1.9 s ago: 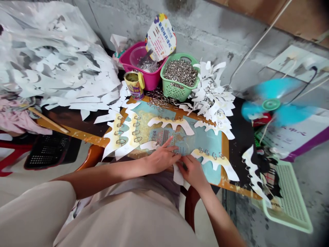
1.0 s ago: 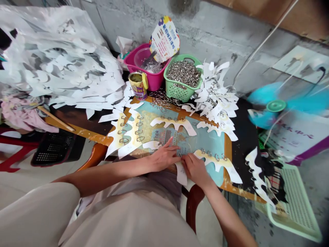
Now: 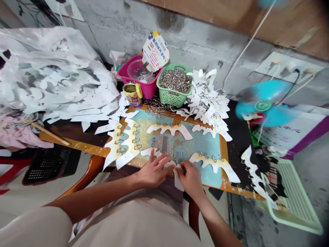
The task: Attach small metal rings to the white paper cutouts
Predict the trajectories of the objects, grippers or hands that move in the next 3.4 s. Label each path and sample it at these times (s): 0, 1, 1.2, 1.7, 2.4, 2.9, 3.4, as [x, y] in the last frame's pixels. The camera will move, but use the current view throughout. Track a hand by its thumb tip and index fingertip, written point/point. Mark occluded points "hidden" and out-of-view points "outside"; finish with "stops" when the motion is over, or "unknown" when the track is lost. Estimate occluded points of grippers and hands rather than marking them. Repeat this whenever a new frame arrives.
white scalloped paper cutout with metal rings: [172, 163] [167, 163] [167, 156] [165, 164] [169, 154] [170, 154] [170, 156]
left hand: [165, 174]/[174, 167] [172, 163]/[173, 170] [174, 159]/[169, 163] [178, 176]/[171, 176] [172, 168]/[160, 164] [171, 161]/[158, 167] [171, 163]/[160, 167]
right hand: [179, 167]/[181, 169] [185, 178]/[178, 183] [203, 170]/[180, 173] [186, 172]/[185, 179] [179, 163]/[178, 164] [180, 164]/[175, 162] [178, 157]/[175, 160]

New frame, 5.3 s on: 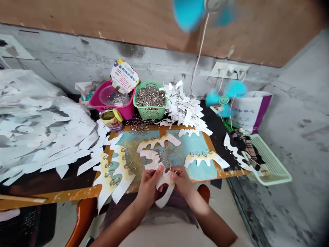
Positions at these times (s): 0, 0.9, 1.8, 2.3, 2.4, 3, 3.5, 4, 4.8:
white scalloped paper cutout with metal rings: [160, 169] [162, 171] [157, 165] [159, 164] [159, 165] [154, 164] [189, 111] hidden hidden
right hand: [172, 177]/[170, 183] [176, 170]/[181, 180] [173, 165]/[169, 166] [173, 170]/[171, 174] [173, 170]/[171, 174] [168, 163]/[167, 168] [193, 111]/[193, 108] [177, 146]/[174, 139] [194, 150]/[192, 157]

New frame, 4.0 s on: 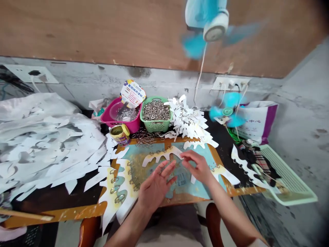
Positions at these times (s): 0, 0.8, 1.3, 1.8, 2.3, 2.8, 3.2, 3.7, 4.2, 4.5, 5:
white scalloped paper cutout with metal rings: [216, 172] [216, 172] [216, 172] [216, 172] [216, 172] [216, 172] [216, 172] [216, 172] [213, 173] [181, 179] [177, 177]
left hand: [157, 170]/[167, 163] [192, 196]/[196, 170] [199, 201]/[197, 203] [189, 189]/[186, 210] [196, 193]/[192, 210] [201, 198]/[197, 216] [201, 199]/[198, 217] [198, 196]/[194, 208] [192, 172]/[192, 165] [166, 173]/[164, 174] [186, 192]/[181, 187]
right hand: [183, 161]/[180, 154] [201, 166]/[199, 173] [235, 165]/[231, 176] [253, 198]/[249, 190] [247, 198]/[245, 188] [244, 197]/[246, 186] [240, 183]/[245, 174] [248, 205]/[250, 203] [231, 178]/[229, 167] [197, 188]/[198, 173] [193, 194]/[196, 179]

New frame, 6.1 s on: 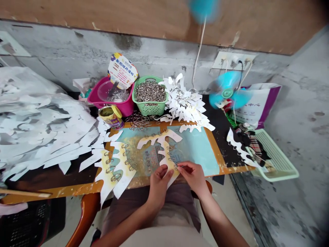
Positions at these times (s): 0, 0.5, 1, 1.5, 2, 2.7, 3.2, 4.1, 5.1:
white scalloped paper cutout with metal rings: [168, 159] [169, 159] [169, 160] [180, 162] [172, 158] [168, 163] [166, 163] [155, 169] [158, 170]
left hand: [174, 170]/[171, 167] [175, 171]/[172, 168] [174, 171]/[174, 170] [166, 152]/[164, 148] [168, 156]/[166, 156] [163, 160]/[161, 156] [161, 158]/[159, 156] [147, 171]/[151, 162] [152, 167]/[154, 170]
right hand: [179, 167]/[177, 166] [179, 168]/[178, 168] [180, 168]/[180, 167] [195, 157]/[191, 154] [174, 153]/[169, 151] [169, 156]/[166, 155] [166, 156]/[163, 154] [155, 165]/[154, 168] [159, 167]/[155, 166]

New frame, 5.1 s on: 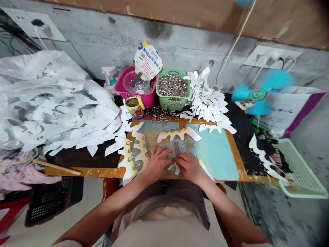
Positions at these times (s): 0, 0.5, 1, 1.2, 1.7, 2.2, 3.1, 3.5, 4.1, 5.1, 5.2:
white scalloped paper cutout with metal rings: [179, 167] [181, 167] [182, 165] [183, 165] [182, 164] [183, 164] [180, 166] [179, 165] [177, 169] [189, 173] [188, 172]
left hand: [170, 162]/[173, 165] [170, 164]/[176, 165] [167, 166]/[177, 163] [171, 159]/[175, 158] [169, 164]/[176, 165] [172, 161]/[177, 161] [168, 167]/[172, 166] [168, 175]/[172, 169] [167, 171]/[168, 164] [185, 167]/[181, 168] [186, 163]/[179, 170]
right hand: [178, 163]/[174, 162] [183, 170]/[176, 165] [181, 170]/[175, 159] [180, 169]/[175, 158] [179, 172]/[172, 163] [179, 175]/[171, 164] [178, 174]/[174, 170] [178, 171]/[176, 171] [176, 164]/[177, 165] [189, 166]/[193, 173] [189, 167]/[194, 174]

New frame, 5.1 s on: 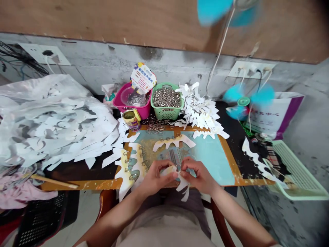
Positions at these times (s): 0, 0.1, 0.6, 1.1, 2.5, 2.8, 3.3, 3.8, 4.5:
white scalloped paper cutout with metal rings: [181, 178] [181, 177] [180, 176] [177, 173] [174, 166] [174, 167] [174, 166] [180, 166] [183, 172]
left hand: [177, 173]/[175, 174] [178, 168]/[173, 177] [167, 170]/[172, 171] [159, 165]/[169, 162] [171, 164]/[169, 160] [170, 163]/[168, 160] [170, 164]/[168, 161] [179, 178]/[176, 165] [179, 171]/[183, 162]
right hand: [181, 171]/[186, 178] [181, 172]/[186, 179] [181, 171]/[184, 176] [183, 171]/[181, 161] [181, 160]/[180, 159] [180, 160]/[180, 160] [178, 164]/[176, 163] [186, 165]/[187, 166] [182, 170]/[181, 171]

